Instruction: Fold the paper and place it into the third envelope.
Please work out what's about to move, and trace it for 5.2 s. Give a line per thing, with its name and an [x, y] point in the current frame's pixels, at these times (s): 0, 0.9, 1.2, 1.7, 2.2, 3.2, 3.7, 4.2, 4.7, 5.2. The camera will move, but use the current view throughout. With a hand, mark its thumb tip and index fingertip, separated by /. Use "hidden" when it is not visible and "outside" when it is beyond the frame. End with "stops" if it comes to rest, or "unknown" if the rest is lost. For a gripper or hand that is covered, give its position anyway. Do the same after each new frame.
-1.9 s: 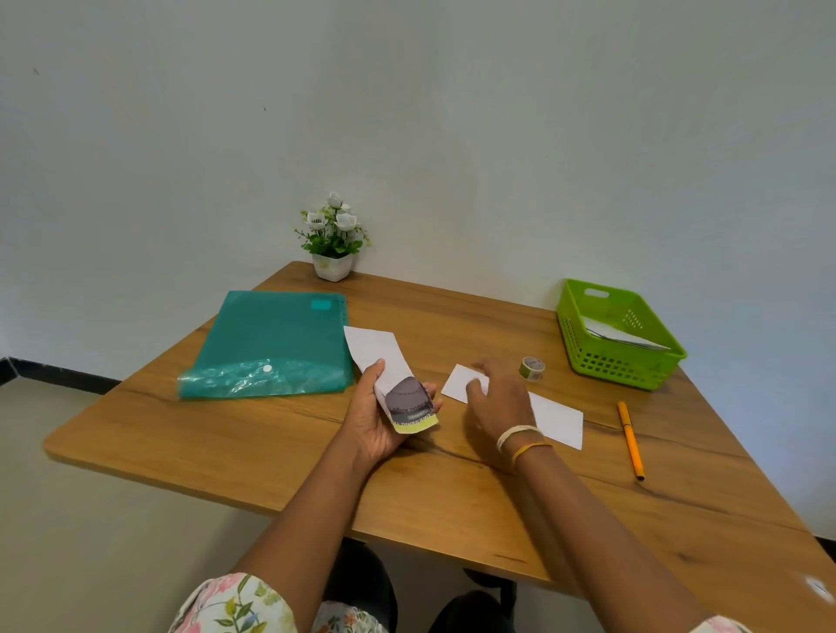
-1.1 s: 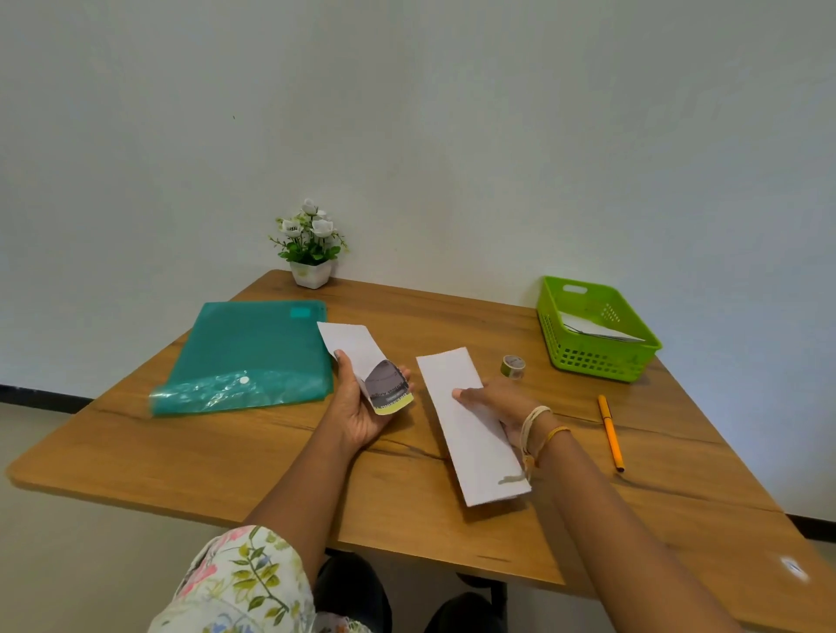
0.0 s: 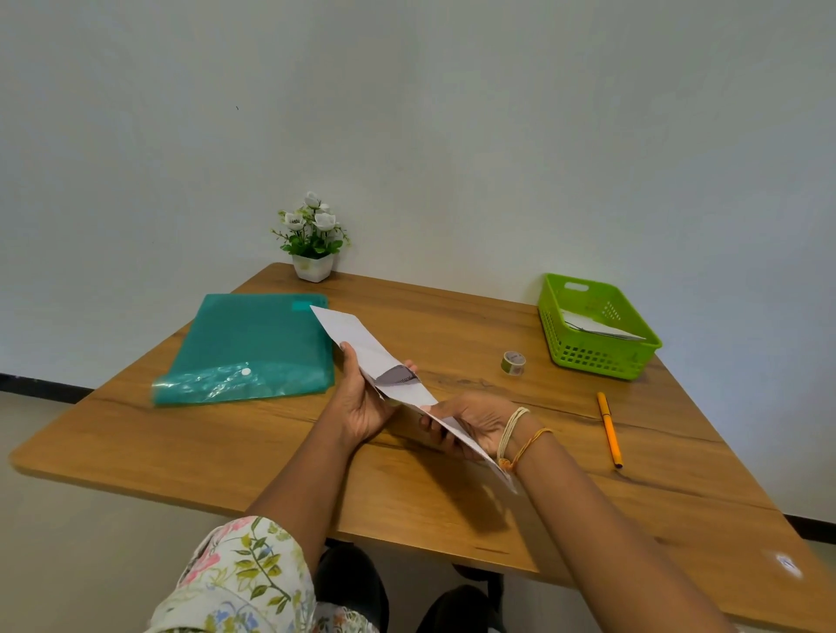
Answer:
white envelope: [359, 343] [360, 340] [358, 350] [371, 352] [380, 362] [417, 416] [420, 416] [428, 418] [416, 415] [396, 390]
folded white paper: [441, 419] [406, 409] [398, 404] [395, 385] hidden hidden hidden hidden hidden hidden
left hand: [352, 338]/[393, 361] [355, 340]/[396, 360] [345, 345]/[394, 360] [371, 343]/[404, 368] [407, 385]/[399, 364] [464, 419]/[466, 398] [460, 417]/[465, 396] [465, 423]/[464, 394] [500, 433]/[488, 378] [458, 340]/[468, 341]
right hand: [419, 417]/[420, 422] [401, 389]/[414, 395] [413, 428]/[414, 398] [398, 388]/[425, 382] [436, 382]/[433, 380] [491, 413]/[502, 398] [485, 418]/[501, 392] [504, 404]/[516, 395] [500, 391]/[493, 392] [496, 351]/[477, 360]

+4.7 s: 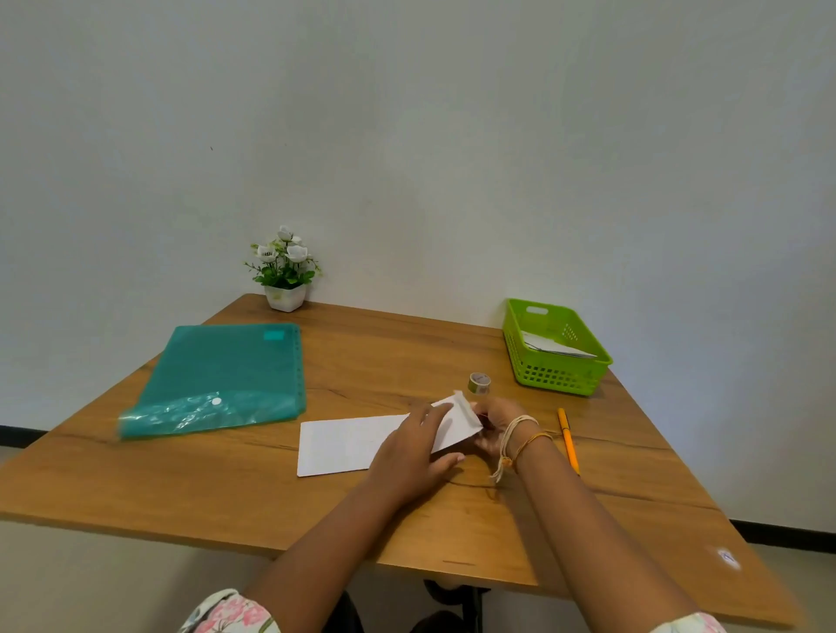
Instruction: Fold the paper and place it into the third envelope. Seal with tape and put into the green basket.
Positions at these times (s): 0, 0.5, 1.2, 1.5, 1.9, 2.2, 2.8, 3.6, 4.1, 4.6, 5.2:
white envelope: [385, 437] [364, 412] [411, 397] [421, 429] [415, 424] stops
small roll of patterned tape: [479, 384] [479, 384] [479, 384] [479, 384] [476, 382] [459, 378] [416, 380] [410, 388] [414, 387] [421, 393] [421, 393]
left hand: [464, 450]/[452, 398] [422, 362]/[431, 363] [345, 377]/[338, 377] [348, 414]/[330, 424] [401, 411]/[386, 393] [411, 409]/[409, 402] [414, 391]/[411, 384] [413, 398]/[416, 387] [410, 398]/[421, 388] stops
right hand: [465, 411]/[459, 412] [459, 371]/[441, 381] [474, 416]/[479, 417] [484, 428]/[495, 436] [474, 388]/[479, 378] [458, 388]/[460, 385] [424, 395]/[423, 384] [422, 391]/[422, 389] [423, 391]/[421, 375] [424, 401]/[432, 390] [425, 401]/[431, 388]

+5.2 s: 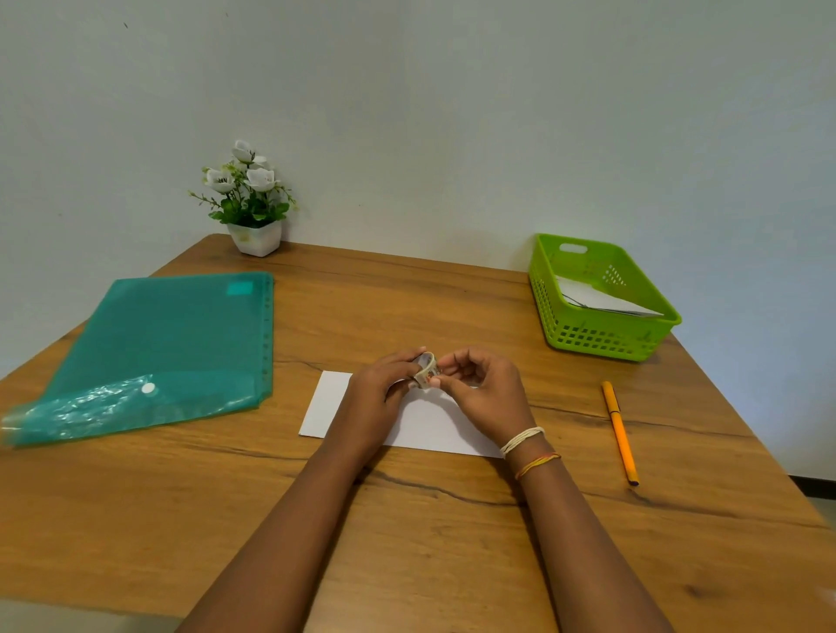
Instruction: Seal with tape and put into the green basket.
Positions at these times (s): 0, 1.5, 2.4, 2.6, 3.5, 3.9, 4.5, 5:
small roll of patterned tape: [425, 369] [412, 365] [430, 344] [421, 347] stops
piece of patterned tape: hidden [436, 371] [471, 352] [485, 349] [507, 394] stops
left hand: [407, 379]/[429, 364] [404, 375]/[415, 365] [441, 341]/[441, 324] [474, 347]/[472, 331] [500, 384]/[508, 365] [500, 390]/[504, 384] [511, 393]/[509, 376] [519, 411]/[505, 372]
right hand: [430, 381]/[437, 365] [443, 368]/[446, 367] [481, 354]/[480, 352] [492, 355]/[490, 355] [510, 388]/[516, 393] [512, 391]/[519, 399] [506, 389]/[525, 386] [515, 394]/[512, 371]

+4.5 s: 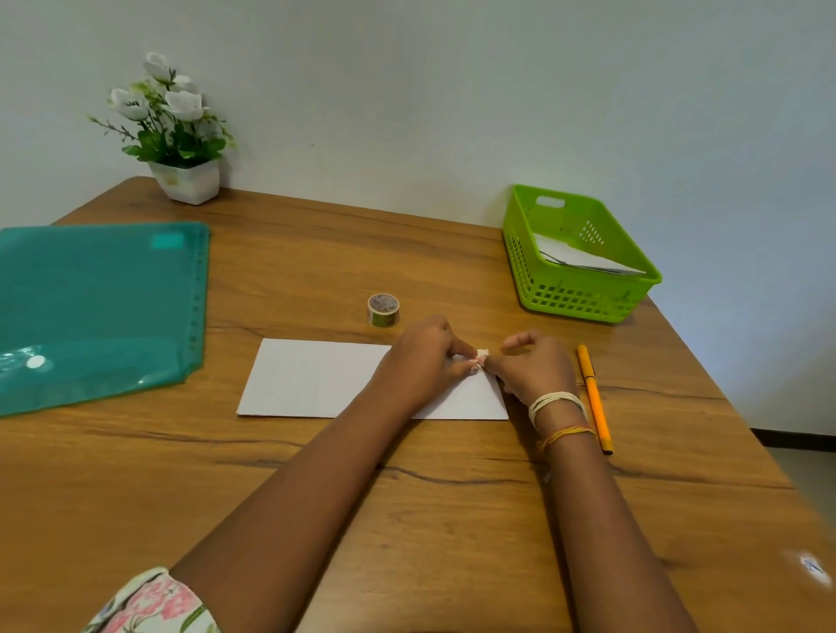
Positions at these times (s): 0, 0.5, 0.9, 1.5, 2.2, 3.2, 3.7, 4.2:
white envelope: [372, 380] [372, 380] [372, 380] [372, 380] [415, 456] [591, 239] [592, 248] [586, 252]
piece of patterned tape: [478, 360] [478, 361] [477, 359] [476, 357] [435, 351] [563, 172] hidden hidden
left hand: [481, 359]/[480, 340] [489, 379]/[475, 337] [476, 383]/[473, 335] [470, 381]/[461, 336] [434, 409]/[381, 378] [582, 294]/[556, 293] [582, 260]/[572, 251] [553, 278]/[552, 248]
right hand: [476, 355]/[496, 351] [485, 360]/[482, 335] [477, 390]/[482, 353] [480, 391]/[478, 355] [488, 381]/[500, 371] [588, 288]/[586, 272] [603, 244]/[622, 249] [640, 254]/[662, 254]

